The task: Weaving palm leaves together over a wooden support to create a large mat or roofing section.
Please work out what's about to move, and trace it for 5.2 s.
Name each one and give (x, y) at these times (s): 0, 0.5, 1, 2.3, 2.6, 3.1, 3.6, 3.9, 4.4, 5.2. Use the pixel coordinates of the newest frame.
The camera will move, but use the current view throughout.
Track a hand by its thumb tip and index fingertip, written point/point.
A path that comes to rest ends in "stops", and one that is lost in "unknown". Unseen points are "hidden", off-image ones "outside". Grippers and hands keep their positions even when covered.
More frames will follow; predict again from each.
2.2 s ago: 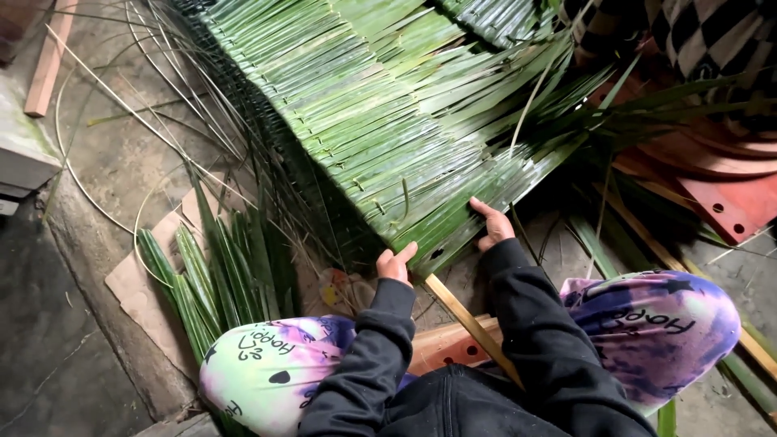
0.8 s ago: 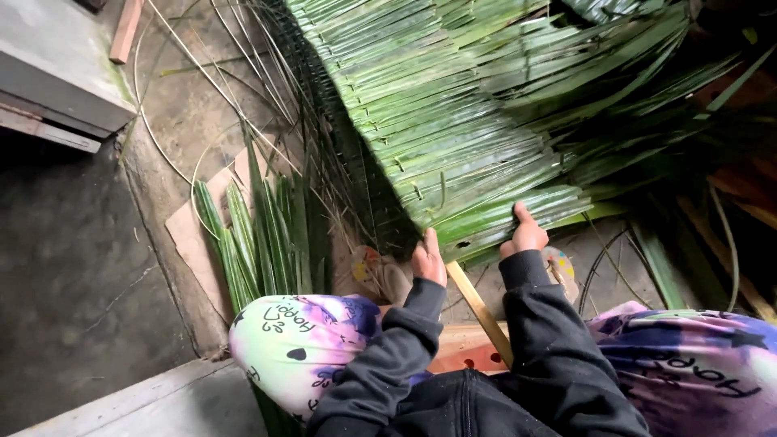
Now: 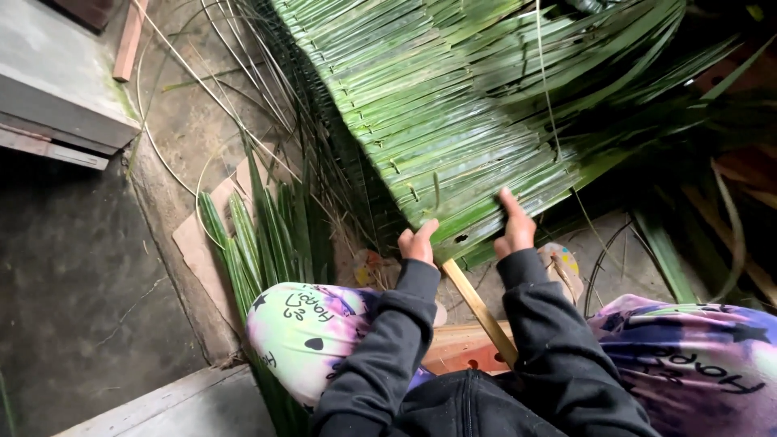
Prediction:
thin stitching strip: (436, 194) (436, 194) (413, 177) (438, 223) (432, 212) (427, 215) (427, 260) (427, 250) (432, 250) (428, 240)
left hand: (439, 217)/(426, 222) (417, 225)/(406, 220) (395, 139)/(398, 137) (427, 213)/(430, 218) (427, 207)/(431, 212) (414, 228)/(420, 224) (425, 257)/(425, 248) (419, 248)/(428, 244) (424, 236)/(432, 230) (431, 241)/(438, 233)
right hand: (498, 179)/(510, 200) (452, 206)/(467, 218) (450, 205)/(464, 216) (454, 204)/(465, 214) (452, 204)/(464, 213) (453, 203)/(463, 213) (456, 201)/(465, 213) (455, 200)/(464, 212) (459, 203)/(469, 214) (456, 202)/(470, 214)

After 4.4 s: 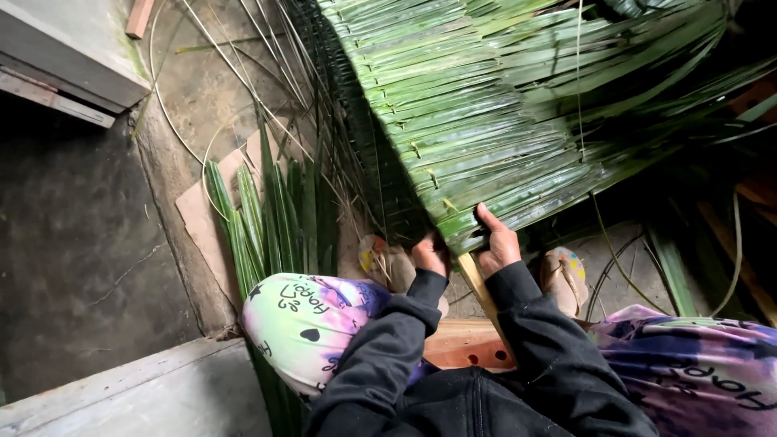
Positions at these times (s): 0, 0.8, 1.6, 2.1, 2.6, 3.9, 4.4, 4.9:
woven palm leaf panel on wooden stick: (455, 103) (455, 103) (454, 98) (451, 96) (458, 96) (463, 47) (440, 92) (440, 92)
folded palm leaf with a hole: (516, 206) (515, 206) (520, 206) (520, 201) (519, 203) (521, 153) (514, 166) (514, 166)
thin stitching strip: (442, 245) (439, 235) (454, 217) (454, 219) (471, 240) (474, 177) hidden hidden
left hand: (435, 230)/(443, 226) (443, 237)/(451, 230) (447, 193)/(447, 193) (478, 222)/(477, 227) (522, 253)/(516, 242) (452, 147)/(434, 146) (332, 179)/(319, 159) (304, 319)/(299, 315)
right hand: (477, 201)/(484, 212) (473, 199)/(485, 212) (474, 200)/(486, 213) (473, 200)/(481, 213) (472, 198)/(478, 213) (489, 149)/(487, 160) (518, 179)/(499, 193) (530, 252)/(528, 232)

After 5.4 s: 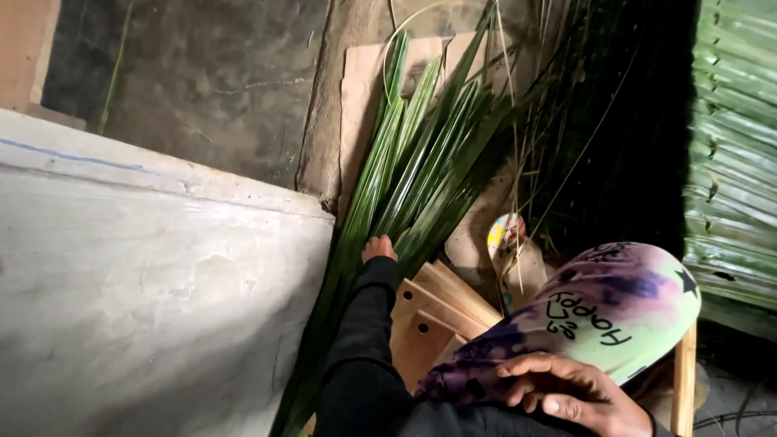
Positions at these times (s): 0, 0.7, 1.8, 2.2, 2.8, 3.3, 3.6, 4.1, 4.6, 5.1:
long green palm leaf: hidden (380, 211) (371, 203) (416, 194) (546, 250) (537, 263) (532, 261) (538, 230) (515, 254) (521, 263)
long green palm leaf: hidden hidden hidden hidden hidden (370, 210) (373, 210) (469, 233) (509, 232) (487, 242)
left hand: (387, 252)/(385, 246) (372, 206)/(356, 186) (367, 216)/(378, 218) (419, 192)/(399, 209) (432, 193)/(427, 178) (369, 256)/(367, 248) (362, 236)/(358, 226) (439, 281)/(432, 273) (476, 304)/(468, 290) (446, 326)/(439, 287)
right hand: (541, 404)/(507, 374) (539, 375)/(503, 355) (529, 353)/(495, 332) (480, 279)/(466, 254) (474, 282)/(478, 252) (514, 289)/(498, 269) (508, 285)/(498, 271) (497, 254)/(505, 263) (487, 275)/(495, 249) (510, 272)/(502, 265)

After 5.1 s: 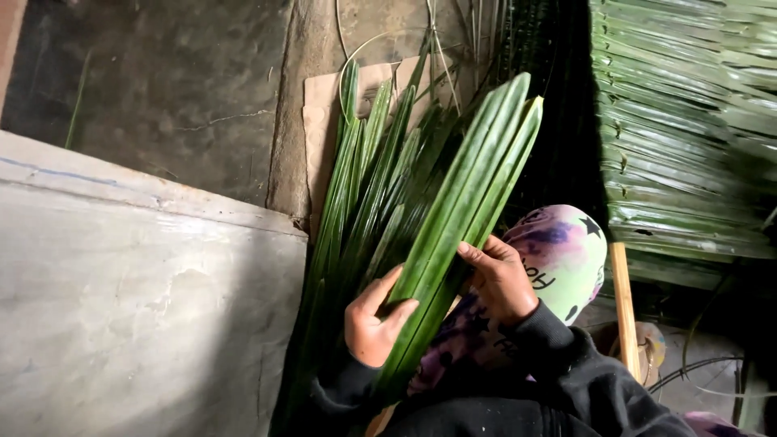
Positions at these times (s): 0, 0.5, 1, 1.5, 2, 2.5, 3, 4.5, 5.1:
long green palm leaf: (474, 237) (472, 239) (489, 242) (622, 296) (563, 299) (570, 296) (581, 299) (589, 299) (619, 298)
long green palm leaf: (443, 225) (444, 226) (454, 225) (603, 271) (559, 282) (564, 278) (575, 281) (583, 280) (614, 283)
left hand: (413, 304)/(401, 267) (413, 311)/(400, 275) (416, 321)/(404, 283) (542, 280)/(576, 250) (546, 292)/(548, 275) (551, 287)/(549, 270) (551, 286)/(548, 269) (566, 285)/(526, 272) (574, 282)/(541, 268)
right hand: (466, 247)/(458, 243) (464, 249)/(456, 243) (461, 260)/(462, 249) (649, 303)/(641, 305) (613, 295)/(611, 307) (614, 288)/(614, 297) (625, 290)/(622, 300) (603, 290)/(598, 299) (591, 282)/(582, 294)

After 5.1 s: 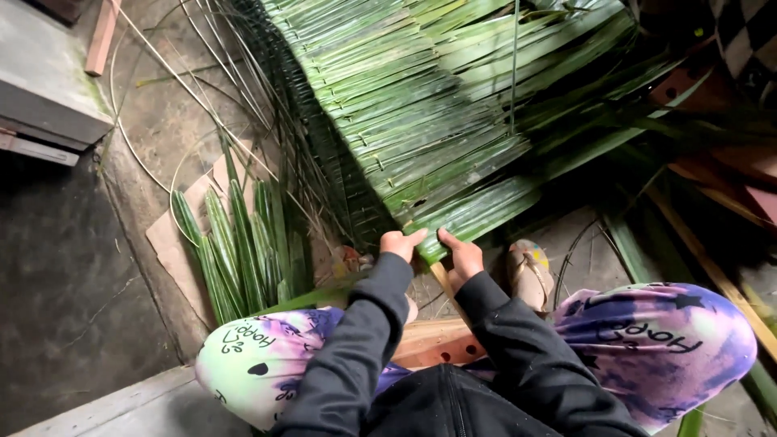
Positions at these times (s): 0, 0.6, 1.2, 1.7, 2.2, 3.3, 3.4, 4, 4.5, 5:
woven palm leaf panel on wooden stick: (395, 97) (395, 97) (395, 97) (395, 97) (395, 97) (395, 97) (395, 97) (395, 97) (395, 97) (374, 96)
long green palm leaf: (474, 218) (486, 209) (488, 200) (483, 205) (472, 209) (476, 224) (476, 221) (471, 209) (470, 206) (473, 203)
long green palm leaf: (467, 208) (478, 196) (480, 186) (476, 192) (466, 197) (470, 213) (470, 210) (464, 198) (463, 194) (466, 191)
left hand: (433, 232)/(411, 235) (426, 222)/(417, 225) (425, 222)/(415, 226) (424, 224)/(415, 227) (427, 222)/(418, 226) (403, 223)/(409, 233) (402, 222)/(406, 231) (396, 219)/(396, 227) (407, 218)/(402, 225) (417, 214)/(410, 220)
right hand: (439, 225)/(449, 234) (473, 205)/(470, 220) (493, 179)/(505, 181) (482, 177)/(488, 189) (471, 182)/(485, 192) (479, 196)/(495, 211) (479, 193)/(494, 208) (469, 179)/(478, 190) (469, 176)/(477, 188) (468, 173)/(476, 191)

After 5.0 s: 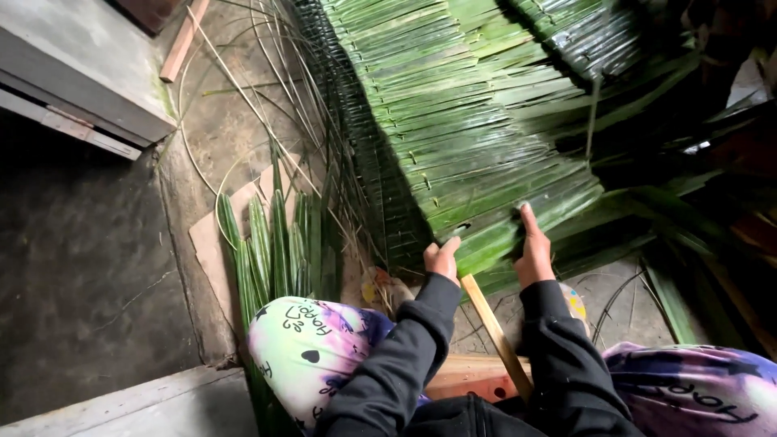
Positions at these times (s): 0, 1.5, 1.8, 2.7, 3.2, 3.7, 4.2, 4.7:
woven palm leaf panel on wooden stick: (443, 115) (482, 111) (485, 118) (476, 115) (468, 110) (464, 120) (454, 116) (449, 113)
thin stitching strip: (461, 216) (444, 200) (447, 224) (455, 232) (450, 233) (447, 234) (450, 269) (435, 271)
left hand: (459, 234)/(451, 239) (429, 185)/(431, 184) (443, 224)/(442, 220) (451, 235)/(451, 237) (446, 238)/(442, 232) (433, 247)/(442, 244) (448, 273)/(450, 269) (445, 276)/(447, 267)
right hand: (522, 198)/(524, 217) (468, 225)/(480, 239) (469, 226)/(478, 238) (467, 227)/(478, 238) (467, 229)/(477, 239) (467, 227)/(477, 237) (469, 226)/(479, 238) (470, 225)/(483, 237)

